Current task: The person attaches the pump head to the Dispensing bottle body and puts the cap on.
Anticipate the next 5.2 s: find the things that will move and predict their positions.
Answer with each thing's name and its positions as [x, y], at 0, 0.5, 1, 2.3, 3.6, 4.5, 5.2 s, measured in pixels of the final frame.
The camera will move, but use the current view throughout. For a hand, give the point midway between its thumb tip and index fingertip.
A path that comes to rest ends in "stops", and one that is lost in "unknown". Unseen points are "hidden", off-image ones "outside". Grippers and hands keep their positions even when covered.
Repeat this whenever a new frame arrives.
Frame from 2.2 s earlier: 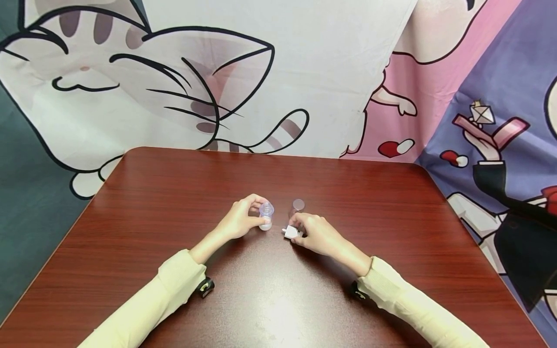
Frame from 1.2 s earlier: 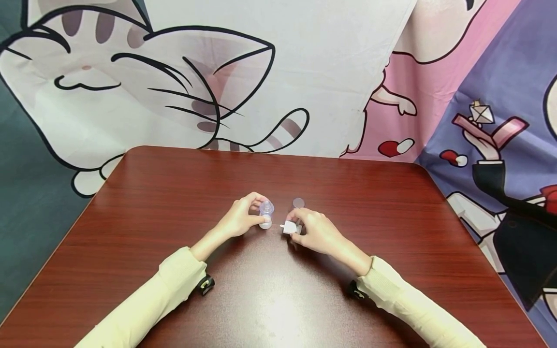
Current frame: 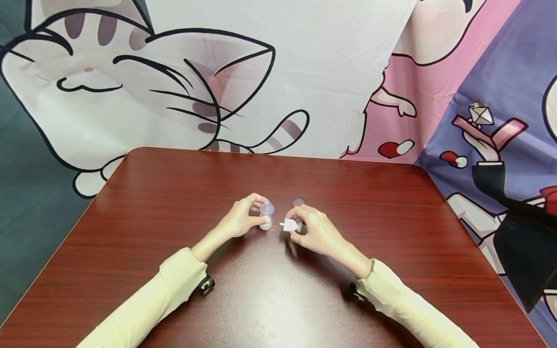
white pump head: [291, 225] [288, 222] [289, 221] [288, 215] [286, 210] [284, 208] [281, 206]
right hand: [289, 228] [286, 226] [286, 225] [287, 218] [284, 213] [282, 210] [280, 209]

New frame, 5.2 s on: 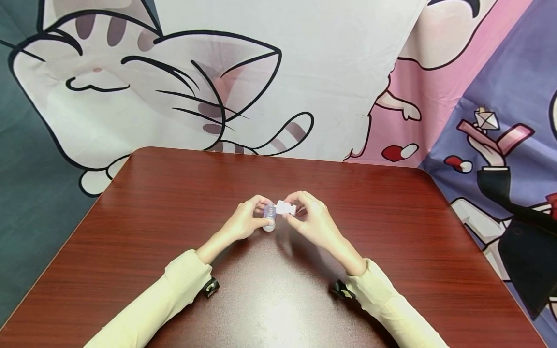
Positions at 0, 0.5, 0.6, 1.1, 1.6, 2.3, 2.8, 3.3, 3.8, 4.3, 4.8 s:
white pump head: [285, 208] [282, 207] [282, 207] [279, 206] [277, 204] [274, 201] stops
right hand: [284, 211] [281, 209] [281, 209] [278, 208] [276, 205] [274, 200] [271, 200] stops

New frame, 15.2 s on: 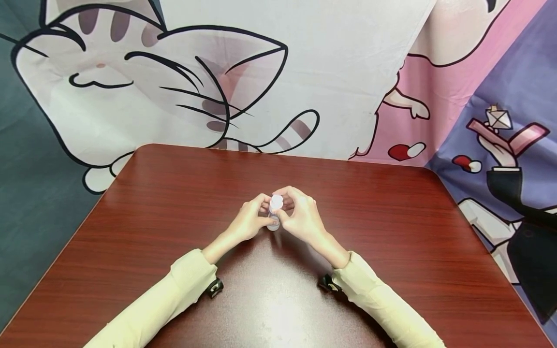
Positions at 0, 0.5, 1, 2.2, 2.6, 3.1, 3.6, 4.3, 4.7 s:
right hand: [275, 204] [275, 204] [274, 204] [277, 207] [283, 206] [291, 200] [297, 202] [301, 204] [302, 206]

